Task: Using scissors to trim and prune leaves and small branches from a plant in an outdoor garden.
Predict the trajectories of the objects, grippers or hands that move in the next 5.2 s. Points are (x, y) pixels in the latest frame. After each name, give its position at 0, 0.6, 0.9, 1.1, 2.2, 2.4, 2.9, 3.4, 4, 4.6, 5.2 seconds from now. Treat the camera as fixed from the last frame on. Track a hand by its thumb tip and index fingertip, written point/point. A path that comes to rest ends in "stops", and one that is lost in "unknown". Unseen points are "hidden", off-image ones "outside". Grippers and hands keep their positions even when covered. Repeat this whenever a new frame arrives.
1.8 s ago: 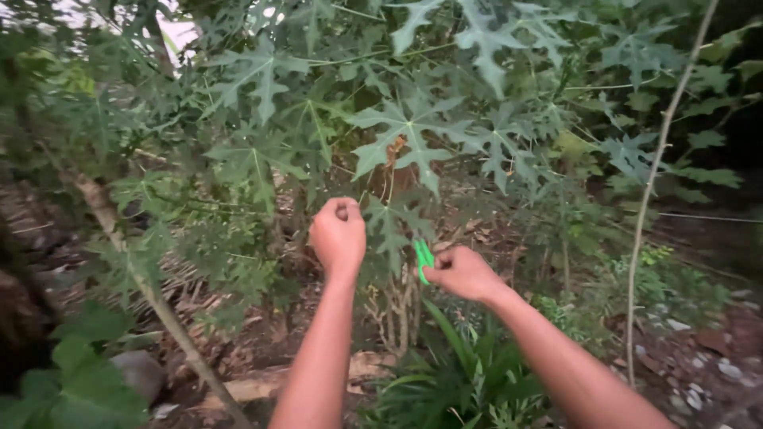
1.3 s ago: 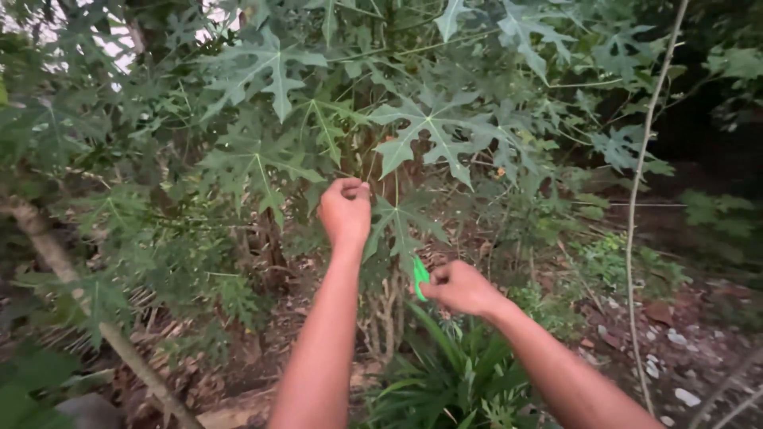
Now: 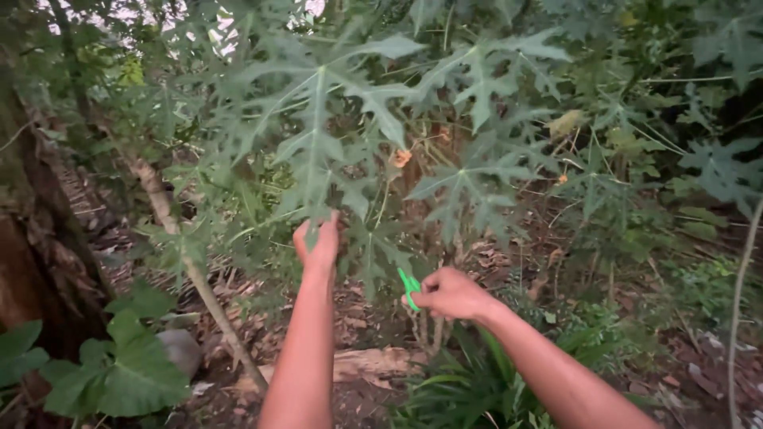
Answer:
green-handled scissors: (407, 280) (412, 271) (415, 272) (424, 276) (486, 223) (486, 222) (471, 221) (470, 212) (422, 224) (410, 246) (411, 242)
branch with large lobed leaves: (381, 137) (443, 92) (415, 99) (413, 100) (441, 75) (449, 71) (458, 74) (441, 84) (385, 124) (379, 139) (388, 138)
left hand: (329, 216)/(334, 216) (306, 219)/(309, 231) (308, 216)/(313, 230) (319, 208)/(327, 228) (428, 89)/(400, 82) (430, 85)/(409, 70) (449, 92)/(431, 70) (440, 113)/(412, 82) (377, 144)/(363, 142) (390, 155)/(372, 146) (394, 154)/(371, 129)
right hand: (404, 300)/(431, 310) (412, 298)/(434, 309) (413, 298)/(437, 309) (420, 294)/(443, 307) (476, 247)/(486, 267) (475, 247)/(487, 267) (458, 243)/(469, 262) (458, 233)/(463, 252) (424, 253)/(416, 253) (407, 243)/(421, 266) (407, 239)/(410, 250)

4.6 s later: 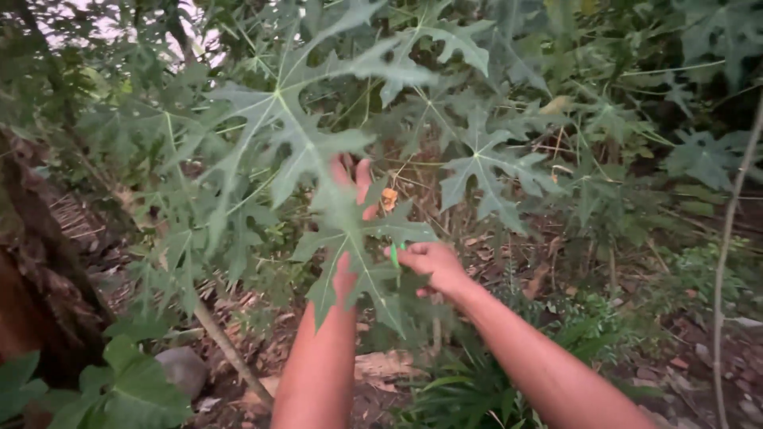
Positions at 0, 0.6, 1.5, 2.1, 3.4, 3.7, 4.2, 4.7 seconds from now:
green-handled scissors: (393, 253) (393, 249) (388, 224) (396, 233) (405, 216) (412, 221) (419, 231) (429, 228)
branch with large lobed leaves: (346, 149) (351, 150) (355, 150) (338, 159) (357, 157) (361, 153) (360, 160) (364, 162)
left hand: (365, 161)/(346, 154) (368, 161)/(342, 137) (365, 164)/(350, 141) (351, 172)/(331, 162) (370, 175)/(366, 169) (373, 170)/(357, 159) (381, 179)/(374, 173) (378, 178)/(373, 170)
right hand: (390, 250)/(406, 272) (388, 247)/(393, 257) (396, 253)/(394, 262) (391, 250)/(402, 263) (401, 235)/(414, 252) (406, 241)/(418, 252) (421, 254)/(431, 266) (431, 249)/(446, 252)

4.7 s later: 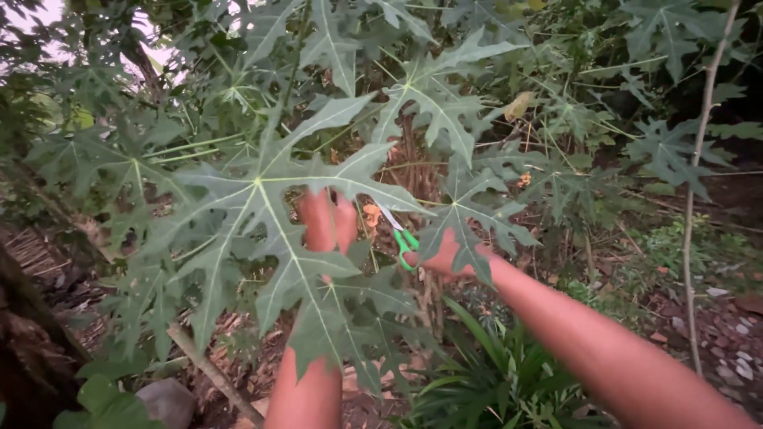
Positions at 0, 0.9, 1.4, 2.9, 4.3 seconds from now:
green-handled scissors: (401, 237) (397, 233) (397, 233) (384, 235) (368, 226)
branch with large lobed leaves: (328, 176) (317, 185) (323, 176) (321, 170) (311, 164)
left hand: (344, 191)/(338, 184) (330, 190)/(325, 177) (336, 185)/(331, 169) (343, 183)/(328, 181) (333, 178)/(315, 180)
right hand: (404, 258)/(420, 259) (405, 250)/(419, 256) (403, 257)/(423, 264) (389, 255)/(407, 265) (372, 250)/(395, 260)

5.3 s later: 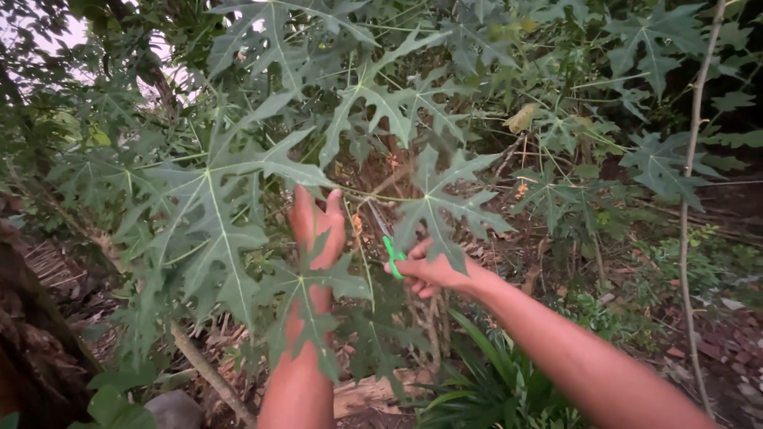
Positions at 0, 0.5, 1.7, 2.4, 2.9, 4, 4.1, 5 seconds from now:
green-handled scissors: (387, 243) (389, 262) (378, 244) (383, 248) (388, 252) (383, 235) (385, 237) (385, 242)
left hand: (339, 191)/(318, 181) (337, 190)/(318, 183) (339, 193)/(324, 180) (337, 198)/(316, 191) (330, 186)/(326, 181) (335, 182)/(326, 182) (335, 184)/(328, 183) (341, 186)/(337, 178)
right hand: (388, 267)/(408, 281) (394, 285)/(419, 296) (379, 268)/(402, 275) (391, 273)/(407, 282) (395, 275)/(406, 281) (427, 257)/(414, 250) (421, 261)/(415, 257) (394, 267)/(409, 276)

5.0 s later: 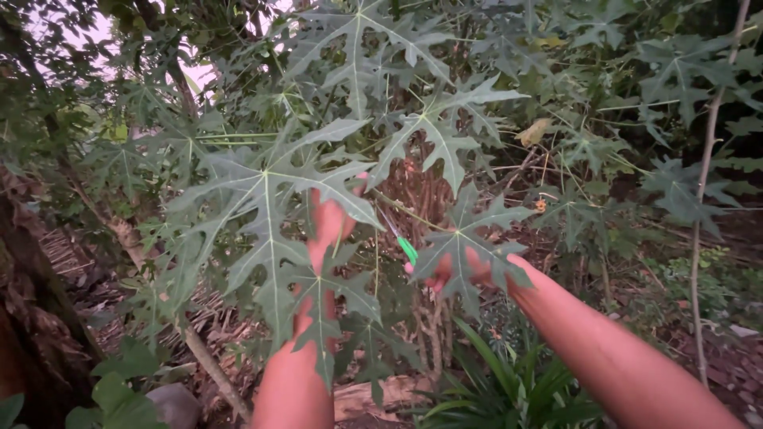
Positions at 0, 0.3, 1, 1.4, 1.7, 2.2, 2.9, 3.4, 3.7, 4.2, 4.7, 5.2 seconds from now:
green-handled scissors: (403, 243) (402, 250) (400, 242) (391, 242) (379, 243) (371, 241) (380, 234) (375, 232) (380, 241) (425, 233) (443, 232) (434, 233)
branch with large lobed leaves: (342, 176) (336, 178) (338, 165) (334, 164) (328, 172) (327, 170) (325, 162) (326, 163) (339, 110) (379, 101) (384, 82) (380, 100)
left hand: (361, 188)/(358, 180) (361, 179)/(358, 180) (361, 176)/(359, 183) (350, 245)/(348, 248) (327, 283)/(325, 283) (343, 180)/(338, 185) (347, 174)/(339, 183) (335, 182)/(315, 171) (348, 158)/(329, 135) (379, 161)/(365, 146) (400, 110)/(364, 87) (392, 122)/(370, 105)
right hand: (410, 268)/(424, 278) (413, 278)/(422, 285) (399, 268)/(430, 284) (389, 269)/(418, 285) (375, 270)/(405, 286) (367, 268)/(386, 284) (381, 257)/(391, 276) (377, 253)/(390, 274) (379, 264)/(403, 282) (420, 255)/(437, 274) (440, 256)/(458, 276) (433, 260)/(454, 278)

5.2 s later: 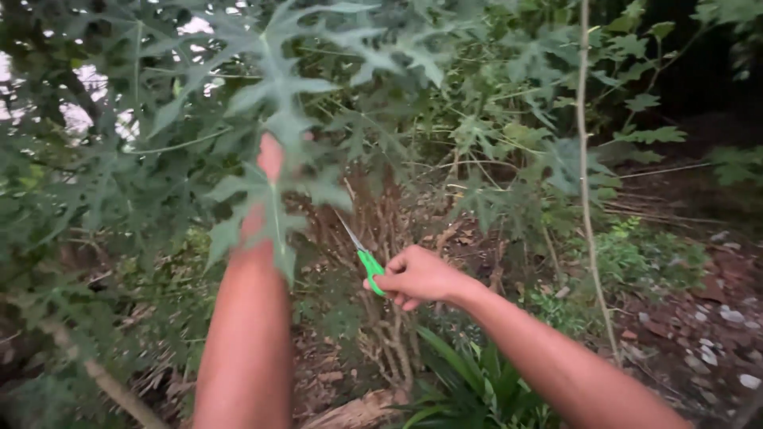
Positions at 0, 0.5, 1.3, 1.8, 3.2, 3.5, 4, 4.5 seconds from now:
green-handled scissors: (365, 256) (329, 257) (324, 243) (344, 262) (393, 276) (383, 289) (385, 268) (365, 249)
branch with large lobed leaves: (286, 119) (247, 136) (256, 143) (258, 159) (314, 142) stops
left hand: (305, 140)/(278, 126) (293, 156)/(272, 155) (288, 157)/(283, 171) (290, 171)/(260, 160) (376, 279)/(372, 284) (391, 324)/(392, 341) (351, 286)/(357, 274) (351, 309)/(342, 296)
right hand: (368, 285)/(394, 298) (329, 279)/(354, 291) (322, 261)/(344, 275) (341, 280)/(360, 295) (388, 296)/(396, 311) (379, 305)/(388, 324) (375, 287)/(381, 307) (359, 273)/(374, 250)

